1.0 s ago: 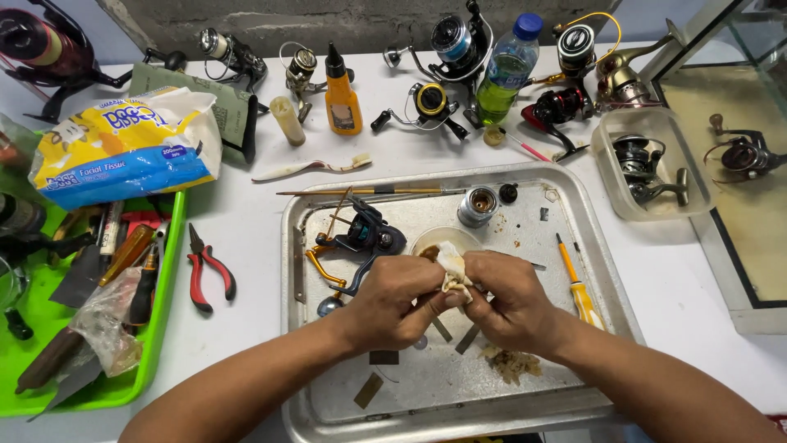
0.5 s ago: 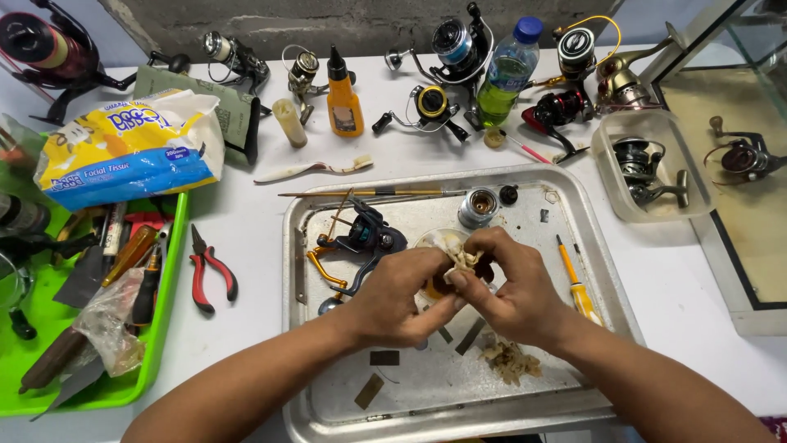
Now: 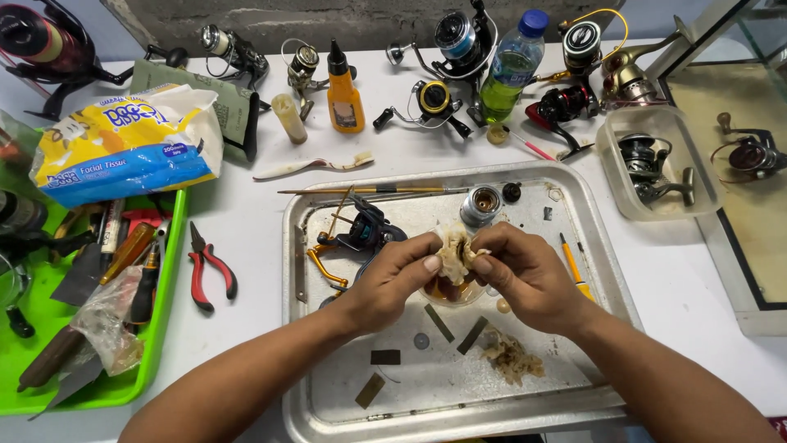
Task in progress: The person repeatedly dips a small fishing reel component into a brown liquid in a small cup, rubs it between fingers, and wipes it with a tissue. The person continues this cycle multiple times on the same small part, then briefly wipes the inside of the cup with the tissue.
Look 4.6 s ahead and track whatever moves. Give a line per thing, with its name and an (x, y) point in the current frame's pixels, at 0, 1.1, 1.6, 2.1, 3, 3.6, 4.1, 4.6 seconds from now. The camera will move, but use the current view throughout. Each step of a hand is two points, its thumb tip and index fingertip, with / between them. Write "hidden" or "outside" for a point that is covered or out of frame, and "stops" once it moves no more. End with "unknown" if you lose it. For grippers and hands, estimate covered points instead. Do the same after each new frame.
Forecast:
stained white tissue: (455, 257) (453, 248) (453, 256) (455, 243) (458, 227) (461, 244) (445, 256) (451, 253)
left hand: (445, 260)/(454, 283) (457, 269)/(450, 284) (453, 266)/(438, 283) (448, 255)/(447, 259) (446, 257)/(450, 230) (466, 279)/(462, 256) (456, 277)/(445, 280) (451, 261)/(448, 270)
right hand: (478, 260)/(468, 262) (467, 259)/(470, 255) (470, 261)/(468, 232) (486, 241)/(482, 233) (478, 246)/(484, 241) (468, 252)/(472, 249) (464, 265)/(459, 243) (461, 268)/(460, 235)

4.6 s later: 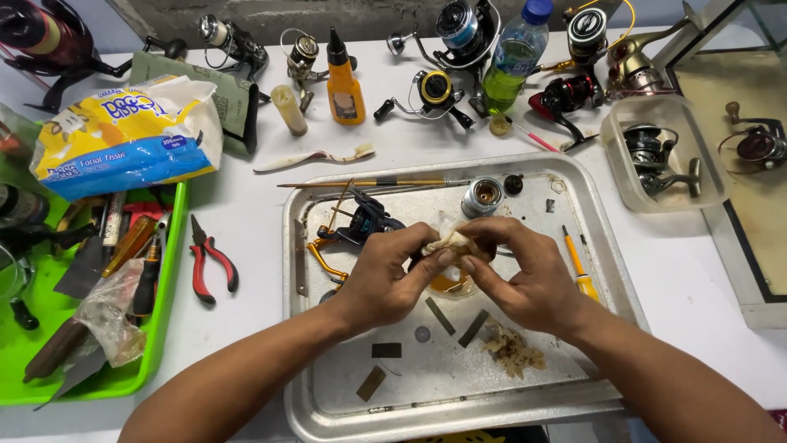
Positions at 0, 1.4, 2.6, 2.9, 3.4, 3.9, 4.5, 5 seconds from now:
stained white tissue: (451, 245) (447, 233) (462, 250) (464, 240) (464, 246) (442, 242) (569, 244) (572, 241)
small clear plastic cup: (453, 271) (453, 271) (453, 271) (453, 271) (453, 271) (453, 271) (455, 267) (460, 250)
small thin brown washer: hidden hidden hidden (489, 238) (526, 284) stops
left hand: (451, 253)/(448, 262) (448, 261)/(448, 215) (455, 269)/(457, 250) (447, 263)/(453, 222) (446, 251)/(454, 228) (434, 240)/(439, 232) (464, 312)/(467, 210) (468, 295)/(450, 216)
right hand: (461, 260)/(460, 227) (455, 249)/(462, 236) (467, 248)/(466, 246) (498, 236)/(495, 238) (549, 277)/(544, 263) (444, 259)/(449, 223) (582, 255)/(583, 225) (484, 264)/(488, 224)

